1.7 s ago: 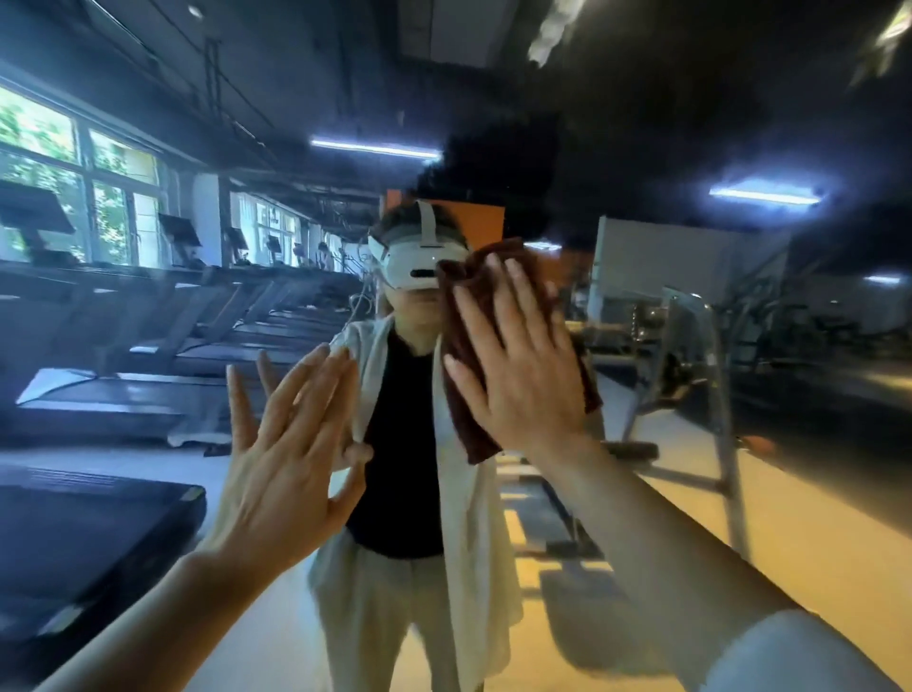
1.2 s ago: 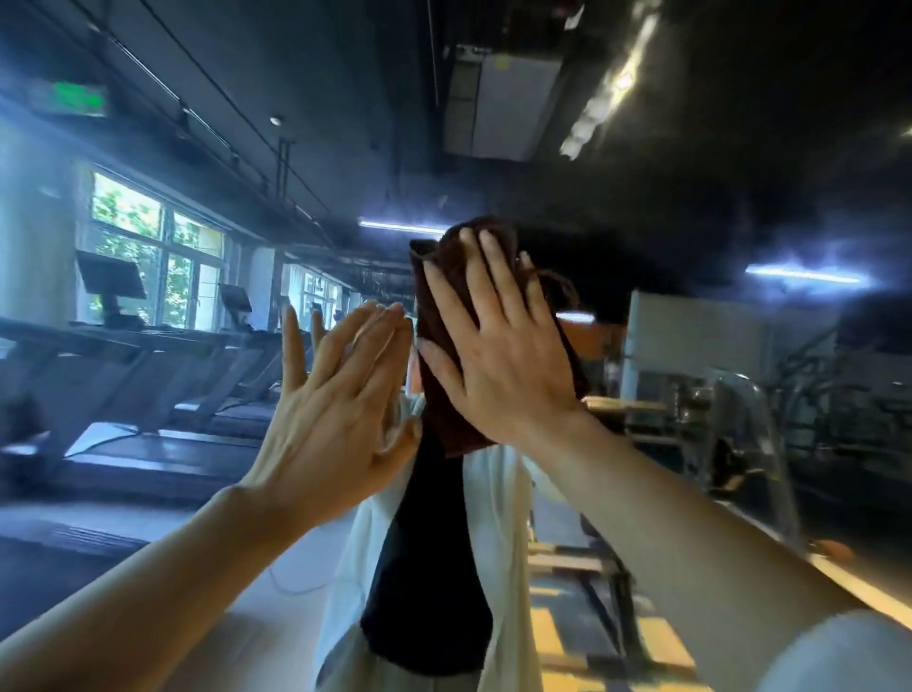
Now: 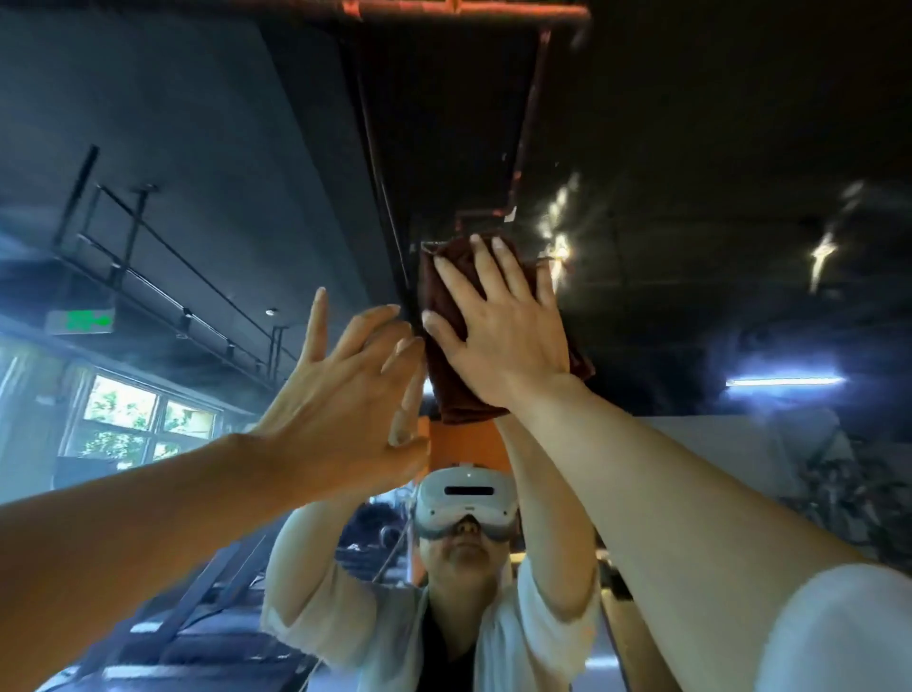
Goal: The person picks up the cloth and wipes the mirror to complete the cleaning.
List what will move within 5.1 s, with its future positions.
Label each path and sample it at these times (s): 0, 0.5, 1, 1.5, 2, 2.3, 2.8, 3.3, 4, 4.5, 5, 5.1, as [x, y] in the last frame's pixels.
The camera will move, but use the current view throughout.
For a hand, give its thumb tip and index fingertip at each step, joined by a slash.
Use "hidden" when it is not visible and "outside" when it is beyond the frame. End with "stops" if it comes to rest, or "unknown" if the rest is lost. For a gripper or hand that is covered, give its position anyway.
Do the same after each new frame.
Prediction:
dark brown cloth: [494, 328] [701, 310] [777, 395] [803, 475] [895, 617] outside [838, 350] [416, 334] [213, 409] [294, 506] [268, 483] [374, 469]
left hand: [428, 437]/[413, 360] [583, 451]/[575, 362] [557, 534]/[563, 412] [609, 591]/[595, 469] [687, 611]/[679, 493] [741, 599]/[756, 483] [653, 489]/[670, 401] [292, 526]/[300, 418] [25, 658]/[87, 487] outside/[68, 488] outside/[168, 502] outside/[222, 527]
right hand: [431, 309]/[443, 250] [656, 273]/[677, 232] [742, 342]/[782, 315] [733, 444]/[751, 385] [813, 586]/[813, 505] [870, 595]/[870, 515] [792, 315]/[823, 271] [336, 316]/[366, 260] [134, 398]/[178, 334] [244, 451]/[335, 413] [200, 494]/[220, 416] [309, 465]/[334, 393]

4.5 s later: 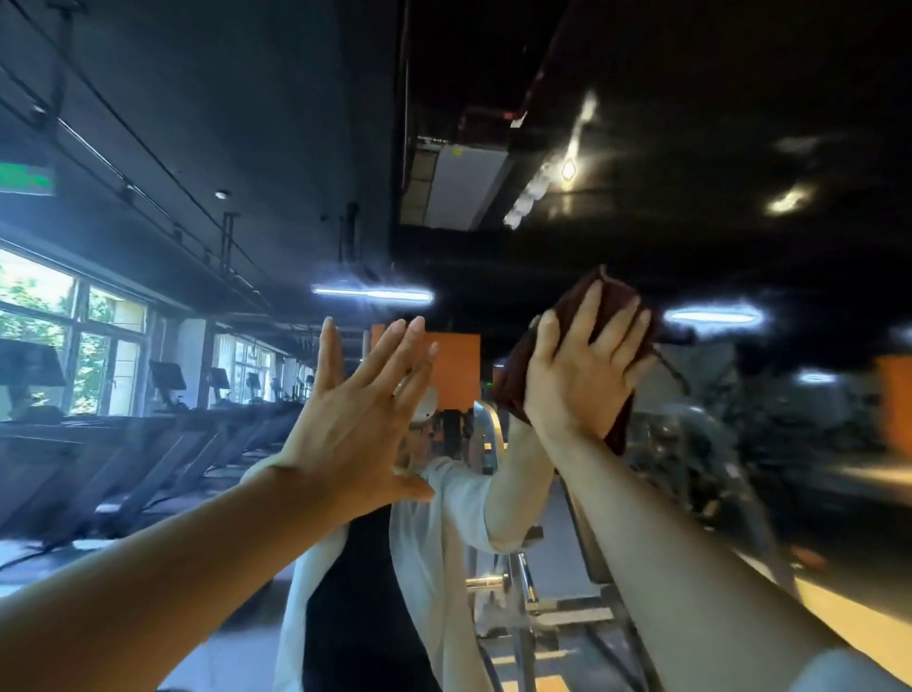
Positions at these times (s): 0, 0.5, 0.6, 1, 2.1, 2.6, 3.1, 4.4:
dark brown cloth: [581, 360] [557, 342] [636, 337] [694, 409] [634, 524] [439, 596] [554, 600] outside
left hand: [447, 493]/[433, 332] [495, 512]/[504, 349] [530, 526]/[530, 371] [515, 560]/[506, 415] outside/[438, 552] outside/[338, 608] outside/[389, 666] outside/[386, 676]
right hand: [558, 314]/[599, 292] [509, 347]/[507, 286] [588, 330]/[590, 277] [658, 386]/[683, 347] [586, 526]/[589, 458] [374, 591]/[405, 513] [501, 592]/[519, 518] outside

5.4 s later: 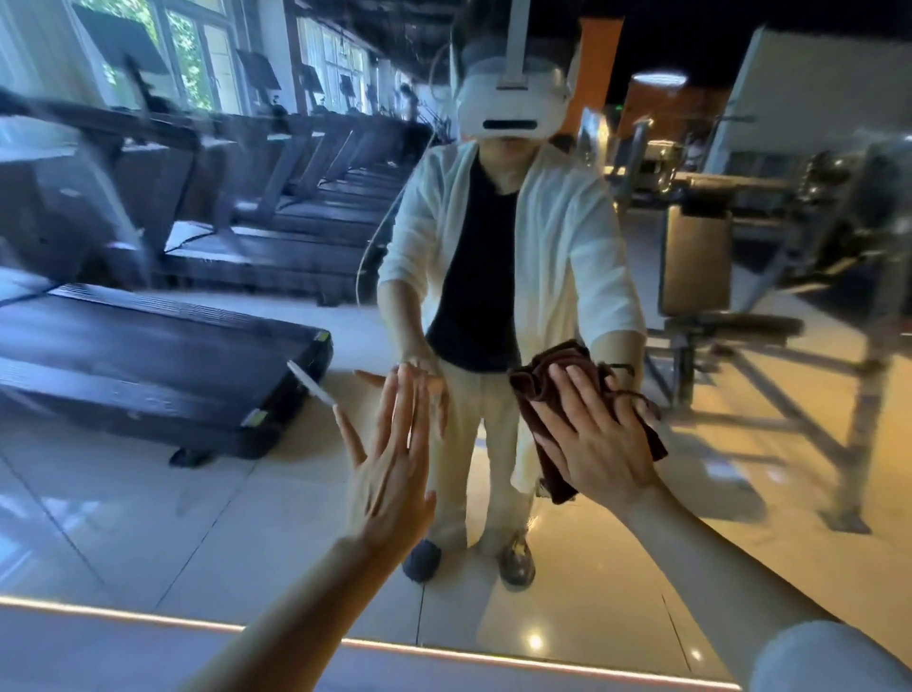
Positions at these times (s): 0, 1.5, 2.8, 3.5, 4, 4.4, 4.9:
dark brown cloth: [581, 421] [453, 419] [552, 471] [744, 409] [692, 334] [548, 126] [187, 190]
left hand: [421, 500]/[423, 372] [362, 502]/[357, 403] [488, 523]/[508, 432] [618, 449]/[665, 366] [574, 345]/[626, 237] [357, 276]/[363, 171] [119, 270]/[79, 179]
right hand: [537, 418]/[529, 375] [405, 420]/[417, 377] [514, 486]/[507, 451] [693, 393]/[737, 346] [631, 326]/[640, 268] [500, 80]/[568, 3] [140, 186]/[135, 111]

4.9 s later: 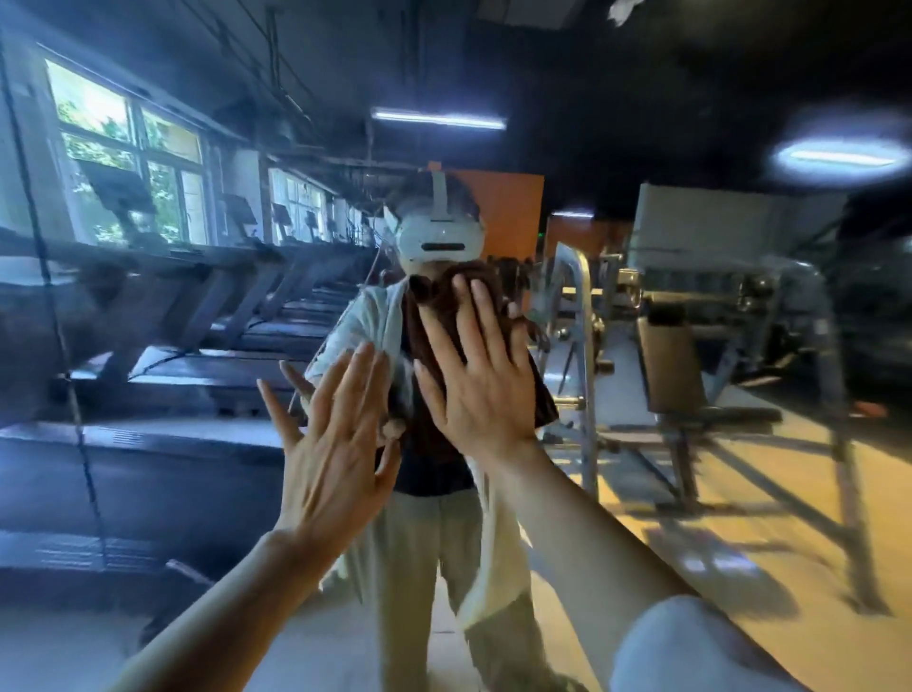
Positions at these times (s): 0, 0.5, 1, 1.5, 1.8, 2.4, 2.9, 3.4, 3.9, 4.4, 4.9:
dark brown cloth: [470, 357] [404, 395] [420, 427] [423, 411] [609, 417] [406, 451] [599, 522] [609, 570] [434, 533] [672, 527] [615, 601]
left hand: [389, 429]/[371, 352] [343, 514]/[317, 423] [343, 514]/[309, 425] [367, 529]/[353, 434] [406, 514]/[387, 438] [365, 578]/[340, 487] [409, 624]/[398, 516] [442, 642]/[430, 533] [392, 665]/[369, 550] [508, 668]/[502, 559] outside/[439, 592]
right hand: [426, 355]/[433, 297] [357, 384]/[370, 330] [372, 425]/[377, 373] [374, 416]/[366, 365] [578, 409]/[607, 360] [365, 454]/[364, 403] [563, 511]/[592, 470] [571, 575]/[578, 529] [394, 553]/[381, 504] [624, 531]/[628, 487] [575, 600]/[599, 556]

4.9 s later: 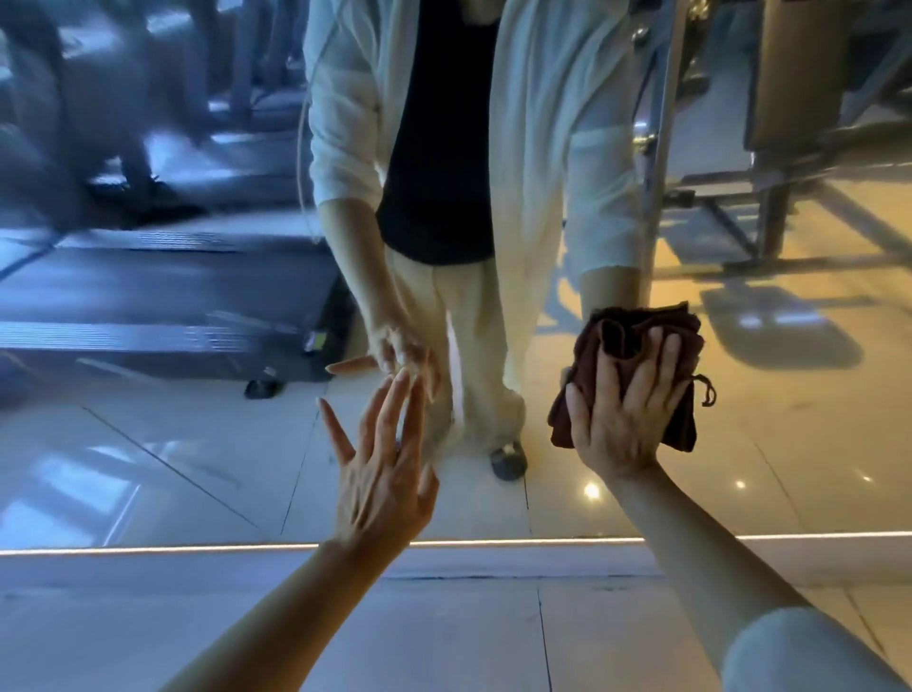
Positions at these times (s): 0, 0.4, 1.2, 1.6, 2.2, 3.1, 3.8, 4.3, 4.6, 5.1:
dark brown cloth: [628, 378] [374, 401] [197, 271] [31, 76] outside hidden hidden hidden hidden hidden
left hand: [425, 460]/[406, 373] [288, 451]/[267, 367] [109, 389]/[32, 294] outside outside unknown
right hand: [577, 376]/[614, 327] [332, 392]/[354, 350] [152, 233]/[231, 190] outside outside unknown

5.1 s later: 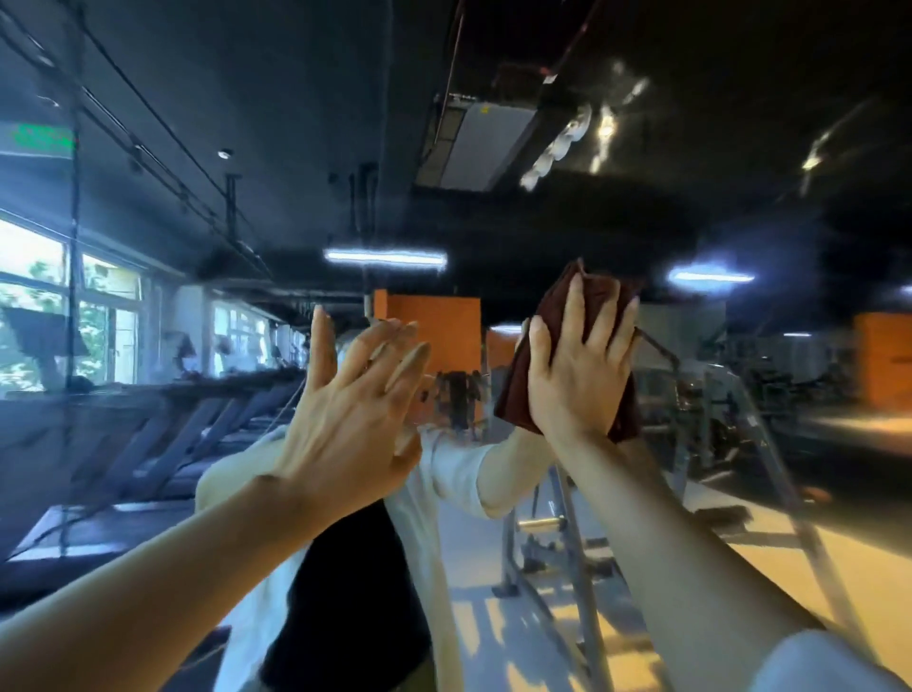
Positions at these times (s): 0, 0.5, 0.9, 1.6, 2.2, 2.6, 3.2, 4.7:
dark brown cloth: [573, 354] [283, 374] [483, 393] [581, 482] [376, 520] [650, 496] [494, 614] [170, 327]
left hand: [418, 436]/[418, 352] [224, 502]/[192, 385] [382, 519]/[385, 414] [366, 599]/[369, 487] [290, 659]/[285, 532] [456, 642]/[476, 537] outside/[311, 605] outside/[28, 155]
right hand: [539, 317]/[578, 285] [211, 369]/[241, 302] [426, 381]/[448, 320] [550, 447]/[590, 414] [309, 531]/[318, 458] [608, 483]/[627, 424] [452, 589]/[490, 530] [87, 314]/[118, 251]

